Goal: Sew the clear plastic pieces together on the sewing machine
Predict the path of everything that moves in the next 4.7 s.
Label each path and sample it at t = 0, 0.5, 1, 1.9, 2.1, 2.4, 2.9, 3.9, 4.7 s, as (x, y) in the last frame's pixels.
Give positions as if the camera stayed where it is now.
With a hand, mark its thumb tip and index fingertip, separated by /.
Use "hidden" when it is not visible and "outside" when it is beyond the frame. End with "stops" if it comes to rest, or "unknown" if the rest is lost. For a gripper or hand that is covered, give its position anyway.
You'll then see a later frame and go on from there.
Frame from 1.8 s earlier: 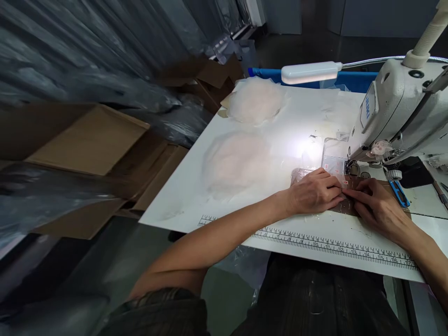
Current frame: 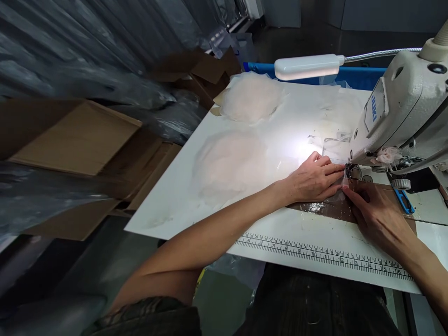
translucent plastic piece: (340, 179) (341, 180) (341, 177) (342, 186) (341, 187) (341, 185) (341, 180) (339, 173) (334, 159)
left hand: (340, 184)/(343, 176) (342, 186)/(342, 178) (342, 185)/(344, 177) (335, 195)/(337, 196) (336, 195)/(336, 196) (334, 198)/(335, 196) (334, 199)/(333, 199) (339, 194)/(340, 182) (340, 194)/(343, 172)
right hand: (353, 201)/(342, 189) (353, 200)/(343, 190) (356, 199)/(344, 189) (357, 198)/(345, 187) (357, 199)/(345, 187) (358, 199)/(345, 187) (355, 197)/(344, 186) (357, 194)/(347, 180) (364, 182)/(363, 182)

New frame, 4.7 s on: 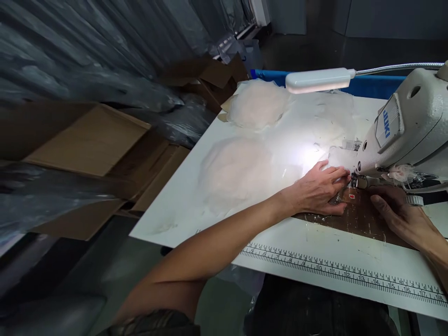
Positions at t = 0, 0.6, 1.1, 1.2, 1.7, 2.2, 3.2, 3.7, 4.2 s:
translucent plastic piece: (340, 168) (341, 161) (348, 132) hidden hidden hidden hidden hidden hidden
translucent plastic piece: hidden hidden hidden hidden hidden hidden (342, 212) (348, 222) (356, 254)
left hand: (347, 205)/(349, 181) (345, 205)/(354, 174) (353, 143)/(351, 138) unknown
right hand: (372, 193)/(370, 191) (377, 197)/(371, 194) (374, 204)/(366, 202) (375, 205)/(367, 202) (370, 210)/(360, 200) (370, 213)/(360, 201) unknown

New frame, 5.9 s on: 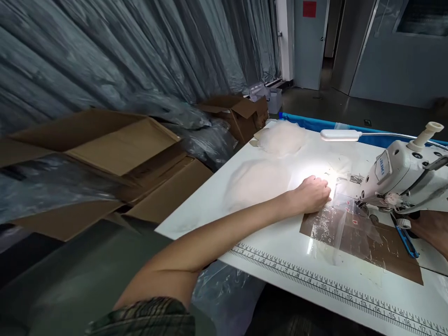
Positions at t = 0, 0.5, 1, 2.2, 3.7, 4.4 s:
left hand: (329, 198)/(318, 198) (338, 205)/(338, 198) (355, 186)/(346, 188) (253, 214)/(256, 179) (254, 213)/(276, 203) (274, 200)/(266, 211)

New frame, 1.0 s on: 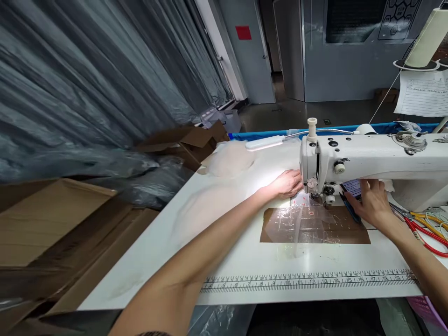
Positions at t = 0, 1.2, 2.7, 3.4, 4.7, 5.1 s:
translucent plastic piece: hidden hidden hidden (229, 211) (213, 216) (299, 229)
left hand: (304, 182)/(299, 186) (197, 244)/(194, 208) (206, 243)/(228, 225) (221, 223)/(216, 236) (194, 190)/(199, 202) (291, 225)/(296, 227)
right hand: (348, 192)/(357, 181) (264, 234)/(263, 222) (274, 241)/(269, 242) (312, 240)/(303, 238) (309, 241)/(303, 238) (323, 214)/(317, 213)

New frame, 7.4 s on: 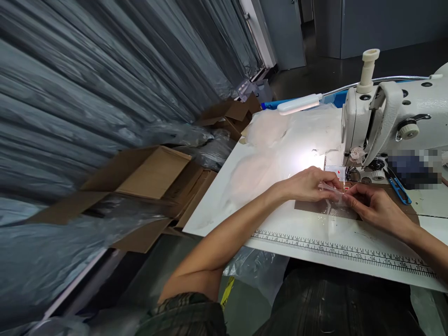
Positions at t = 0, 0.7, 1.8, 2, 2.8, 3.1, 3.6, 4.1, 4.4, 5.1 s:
translucent plastic piece: (335, 196) (326, 190) (338, 193) (339, 192) (336, 196) (339, 194) (339, 194) (338, 195) (337, 198) (334, 193)
left hand: (338, 199)/(340, 194) (337, 164)/(335, 159) (336, 197)/(337, 199) (337, 196)/(337, 199) (338, 195)/(338, 196) (336, 197)/(337, 199) (336, 197)/(338, 198) (336, 198)/(338, 199) (334, 197)/(337, 198) (336, 208)/(339, 184)
right hand: (342, 194)/(344, 204) (344, 190)/(344, 188) (358, 188)/(348, 184) (358, 193)/(345, 185) (352, 204)/(337, 203) (361, 193)/(347, 185) (358, 195)/(344, 186) (360, 199)/(343, 191) (357, 202)/(341, 197) (358, 202)/(342, 198)

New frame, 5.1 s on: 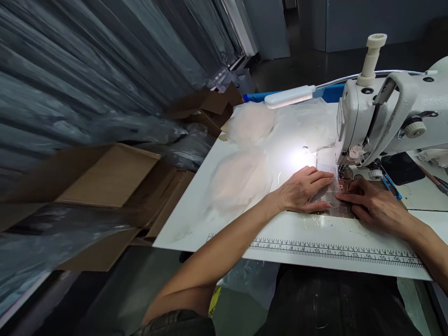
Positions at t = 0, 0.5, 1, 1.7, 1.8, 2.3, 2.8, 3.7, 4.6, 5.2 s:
translucent plastic piece: (329, 193) (330, 193) (332, 191) (330, 184) (330, 183) (330, 183) (331, 183) (334, 188) stops
left hand: (332, 209)/(334, 183) (332, 206)/(331, 185) (336, 192)/(333, 182) (333, 186)/(336, 172) (333, 186)/(336, 172) (333, 186)/(336, 172) (332, 187)/(337, 173) (330, 193)/(330, 197) (330, 188)/(333, 190) (332, 191)/(333, 193)
right hand: (352, 201)/(336, 197) (351, 200)/(337, 197) (351, 200)/(336, 196) (350, 194)/(336, 189) (350, 194)/(335, 189) (349, 195)/(336, 189) (350, 194)/(335, 190) (352, 193)/(336, 187) (352, 197)/(337, 196) (348, 199)/(335, 199)

